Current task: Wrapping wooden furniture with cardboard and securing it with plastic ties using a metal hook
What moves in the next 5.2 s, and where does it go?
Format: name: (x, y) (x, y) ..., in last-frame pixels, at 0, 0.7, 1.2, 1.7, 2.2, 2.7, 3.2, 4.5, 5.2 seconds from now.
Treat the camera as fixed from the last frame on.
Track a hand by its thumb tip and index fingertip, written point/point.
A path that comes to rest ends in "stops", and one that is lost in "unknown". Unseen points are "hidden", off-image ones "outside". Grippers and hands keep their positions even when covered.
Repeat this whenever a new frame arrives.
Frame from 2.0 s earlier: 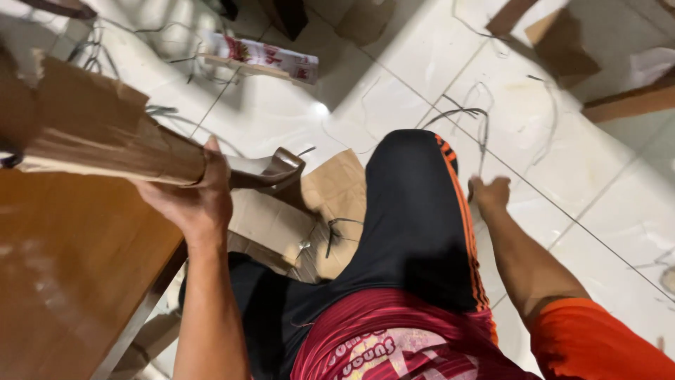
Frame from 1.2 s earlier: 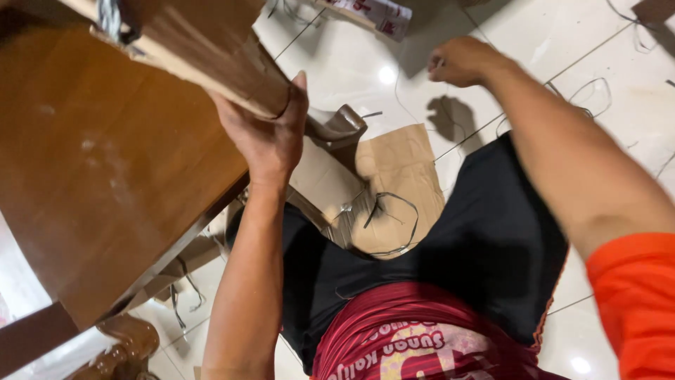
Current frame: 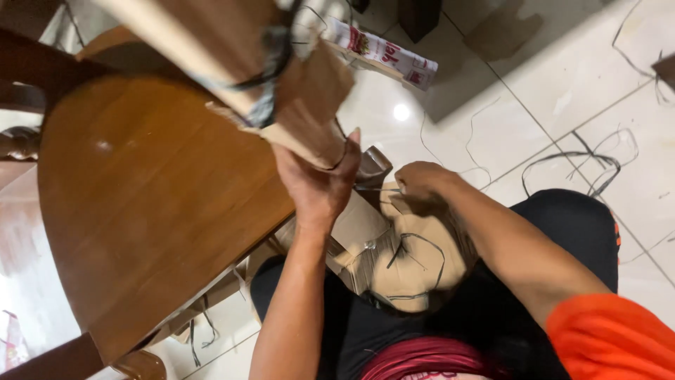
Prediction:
short gray plastic tie: (380, 190) (427, 234) (333, 251) (458, 183) (387, 159) (320, 135) (331, 132) (444, 133) (444, 133)
thin dark plastic tie: (415, 251) (415, 251) (415, 251) (415, 251) (415, 251) (415, 251) (415, 251) (415, 251) (405, 237)
left hand: (353, 138)/(303, 109) (393, 251)/(393, 203) (341, 253)/(376, 283) (250, 188)/(270, 164) (252, 102)/(270, 101) (303, 196)/(304, 194) (310, 208)/(314, 204) (269, 143)/(268, 141) unknown
right hand: (405, 191)/(407, 196) (439, 226)/(448, 224) (388, 252)/(365, 203) (460, 105)/(457, 103) (358, 86)/(361, 81) (354, 168)/(358, 181) (349, 183)/(349, 196) (472, 151)/(468, 156) (428, 232)/(428, 227)

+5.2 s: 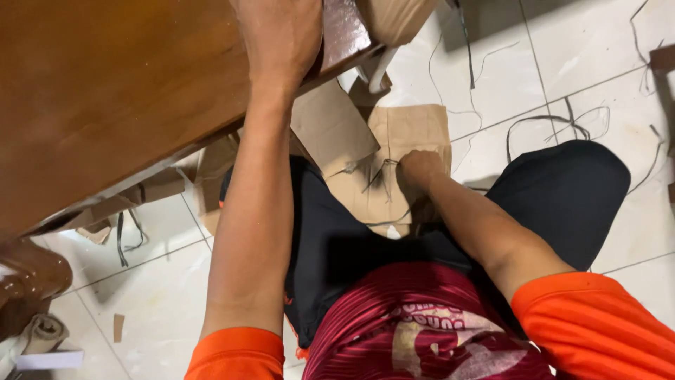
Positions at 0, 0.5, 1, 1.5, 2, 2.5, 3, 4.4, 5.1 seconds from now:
thin dark plastic tie: (382, 172) (494, 74) (518, 159) (508, 137) outside outside (309, 104) (427, 113) (488, 76)
right hand: (410, 169)/(409, 165) (485, 86)/(493, 86) (469, 126)/(467, 121) (532, 111)/(525, 118) outside outside (473, 80)/(457, 91) (422, 137)/(415, 154) (443, 104)/(427, 77)

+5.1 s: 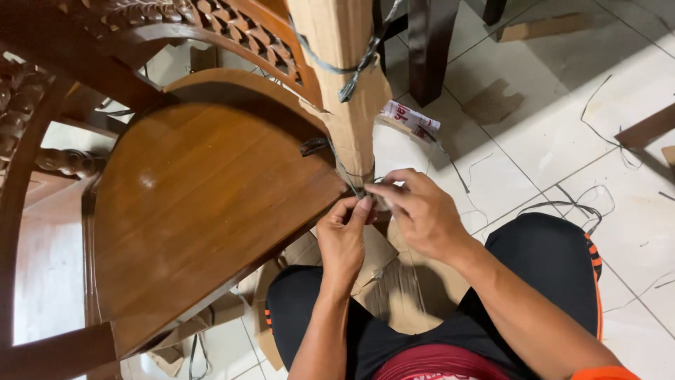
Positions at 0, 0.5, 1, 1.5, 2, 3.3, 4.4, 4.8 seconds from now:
thin dark plastic tie: (359, 188) (364, 192) (371, 171) (363, 172) (369, 168) (388, 166) (370, 173) (371, 174)
left hand: (368, 199)/(370, 202) (363, 205)/(350, 196) (337, 197)/(332, 190) (336, 205)/(340, 205) (359, 208)/(359, 206) (392, 184)/(393, 177) (372, 181)/(366, 171) (384, 191)/(372, 172)
right hand: (393, 201)/(375, 188) (375, 201)/(373, 202) (428, 135)/(412, 149) (434, 113)/(421, 134) (437, 136)/(424, 146) (434, 181)/(405, 183) (382, 177)/(383, 173) (383, 177)/(384, 172)

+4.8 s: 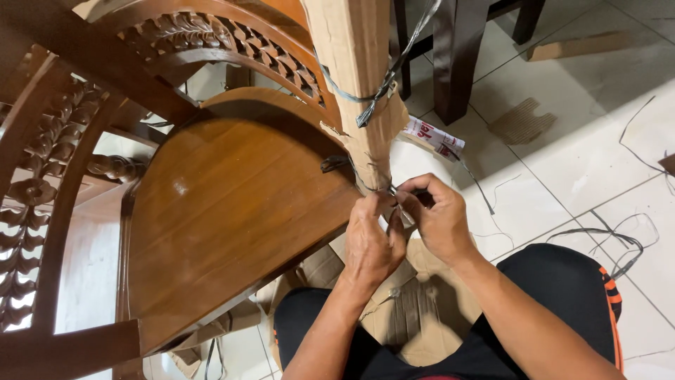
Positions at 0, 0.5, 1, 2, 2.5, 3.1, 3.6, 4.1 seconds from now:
carved wooden chair: (232, 206) (232, 206) (232, 206) (232, 206) (232, 206) (232, 206) (243, 204) (248, 222)
left hand: (396, 209)/(384, 190) (385, 212)/(374, 194) (384, 215)/(379, 203) (374, 207)/(377, 208) (348, 200)/(354, 203) (312, 236)/(284, 216) (328, 247)/(284, 220) (329, 246)/(281, 220)
right hand: (397, 195)/(398, 190) (391, 202)/(384, 199) (404, 205)/(402, 210) (390, 207)/(391, 208) (411, 171)/(411, 178) (402, 221)/(396, 201) (367, 224)/(379, 230) (382, 220)/(377, 211)

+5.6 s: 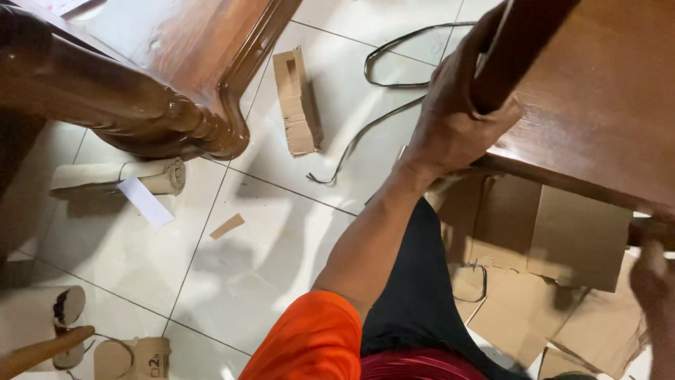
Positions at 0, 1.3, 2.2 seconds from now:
carved wooden chair: (596, 95) (608, 86) (608, 86)
folded cardboard strip: (297, 102) (292, 96) (369, 121)
left hand: (510, 100)/(496, 21) (312, 147)/(298, 130) (392, 243)/(391, 215)
right hand: (634, 231)/(622, 210) (584, 168)/(596, 127) (462, 243)/(465, 175)

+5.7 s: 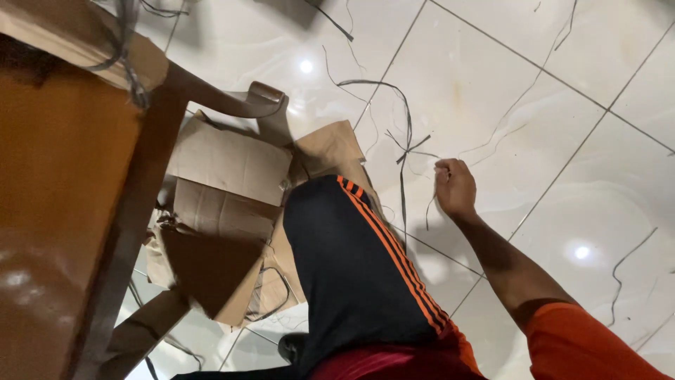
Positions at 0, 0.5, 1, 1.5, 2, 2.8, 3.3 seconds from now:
long knotted dark plastic tie: (405, 151) (408, 142) (195, 293) outside outside outside outside
right hand: (439, 169)/(438, 165) (416, 150)/(420, 148) (203, 286)/(208, 289) outside outside outside outside

